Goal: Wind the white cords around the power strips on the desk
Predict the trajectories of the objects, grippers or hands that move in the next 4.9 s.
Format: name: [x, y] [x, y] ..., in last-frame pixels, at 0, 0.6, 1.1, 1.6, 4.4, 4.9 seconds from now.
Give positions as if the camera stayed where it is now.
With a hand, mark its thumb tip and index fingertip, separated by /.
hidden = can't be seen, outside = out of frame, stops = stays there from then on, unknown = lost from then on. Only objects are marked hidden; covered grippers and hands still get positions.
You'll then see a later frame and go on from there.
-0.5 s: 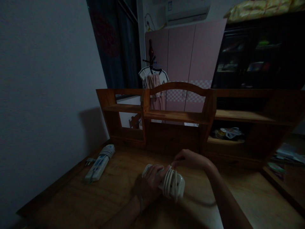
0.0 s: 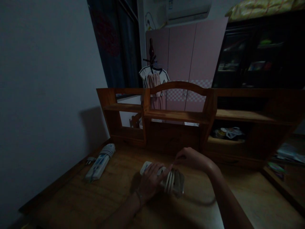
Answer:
white power strip with cream cord: [163, 178] [165, 183] [162, 180] [162, 179] [151, 169] [156, 180]
left hand: [164, 181]/[170, 167] [163, 181]/[170, 169] [159, 177]/[166, 165] [160, 177]/[167, 165] [150, 155]/[159, 165] unknown
right hand: [176, 162]/[175, 164] [175, 166]/[174, 168] [172, 162]/[175, 166] [173, 162]/[178, 166] [174, 156]/[179, 165] [169, 167]/[170, 174]

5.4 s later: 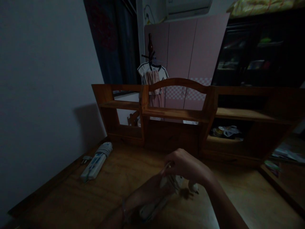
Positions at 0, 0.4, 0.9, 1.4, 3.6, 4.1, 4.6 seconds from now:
white power strip with cream cord: [161, 196] [164, 196] [165, 185] [152, 170] [146, 160] [149, 161] [151, 162]
left hand: [172, 187]/[174, 172] [175, 194]/[179, 177] [170, 193]/[169, 179] [157, 161]/[155, 160] [154, 157]/[143, 146] [151, 163]/[145, 148] [152, 163]/[149, 147]
right hand: [167, 171]/[166, 172] [164, 173]/[166, 170] [165, 159]/[168, 163] [164, 156]/[162, 161] unknown

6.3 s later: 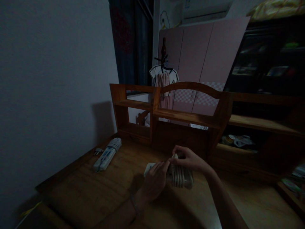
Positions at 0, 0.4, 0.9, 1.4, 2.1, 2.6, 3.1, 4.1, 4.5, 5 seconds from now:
white power strip with cream cord: [170, 176] [169, 176] [169, 176] [163, 165] [165, 174] [157, 159] [166, 158] [206, 179] [231, 190] [227, 186]
left hand: [164, 172]/[169, 163] [167, 177]/[170, 164] [168, 180]/[170, 165] [169, 173]/[168, 162] [169, 171]/[172, 169] unknown
right hand: [172, 161]/[174, 157] [171, 159]/[174, 160] [169, 157]/[172, 160] [174, 146]/[174, 140] [174, 148]/[174, 140] [148, 166]/[166, 145] [163, 151]/[174, 138] [204, 162]/[203, 161] [219, 173]/[230, 172] [215, 170]/[227, 172]

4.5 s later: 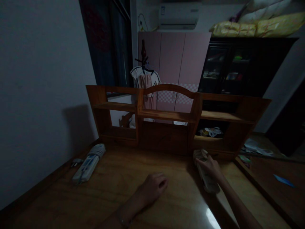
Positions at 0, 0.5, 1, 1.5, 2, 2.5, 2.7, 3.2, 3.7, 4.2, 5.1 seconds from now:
left hand: [166, 182]/[165, 187] [160, 185]/[159, 189] [159, 177]/[157, 183] [161, 175]/[158, 181] [161, 176]/[158, 182] [161, 175]/[158, 181] [161, 175]/[157, 181] [161, 175]/[158, 181] [162, 175]/[158, 182] [161, 175]/[158, 181] [161, 171]/[162, 167]
right hand: [197, 159]/[205, 156] [194, 157]/[203, 157] [206, 157]/[208, 155] [201, 168]/[205, 156] [197, 166]/[205, 161] [196, 165]/[206, 154] [199, 166]/[203, 153] [201, 168]/[201, 155] [198, 168]/[197, 155] [196, 167]/[200, 155] [249, 165]/[243, 155]

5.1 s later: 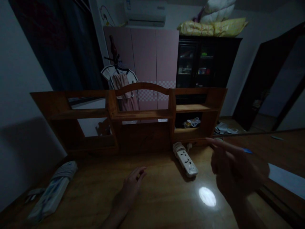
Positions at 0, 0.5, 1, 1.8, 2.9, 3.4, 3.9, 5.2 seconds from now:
blue and white power strip with cord: [54, 191] [54, 191] [54, 191] [53, 188] [144, 164] [147, 171] [136, 164] [151, 180]
left hand: [144, 173]/[145, 170] [141, 174]/[146, 170] [138, 174]/[144, 174] [65, 189]/[49, 186] [146, 173]/[137, 155] [146, 178]/[143, 161] [142, 173]/[134, 163] [154, 191]/[149, 169]

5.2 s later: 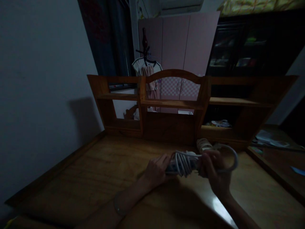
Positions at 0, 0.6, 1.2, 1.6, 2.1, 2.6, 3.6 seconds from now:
blue and white power strip with cord: [176, 164] [164, 157] [152, 148] [155, 149] [166, 150] [173, 155] [161, 148]
left hand: [177, 177]/[173, 155] [169, 164]/[162, 145] [158, 147]/[154, 144] [162, 149]/[155, 144] [169, 160]/[159, 141] [166, 164]/[165, 144] [167, 155]/[160, 145]
right hand: [203, 156]/[204, 156] [197, 153]/[189, 149] [186, 161]/[186, 161] [188, 162]/[196, 147] [171, 178]/[169, 165] [169, 181]/[168, 178] [192, 156]/[188, 159]

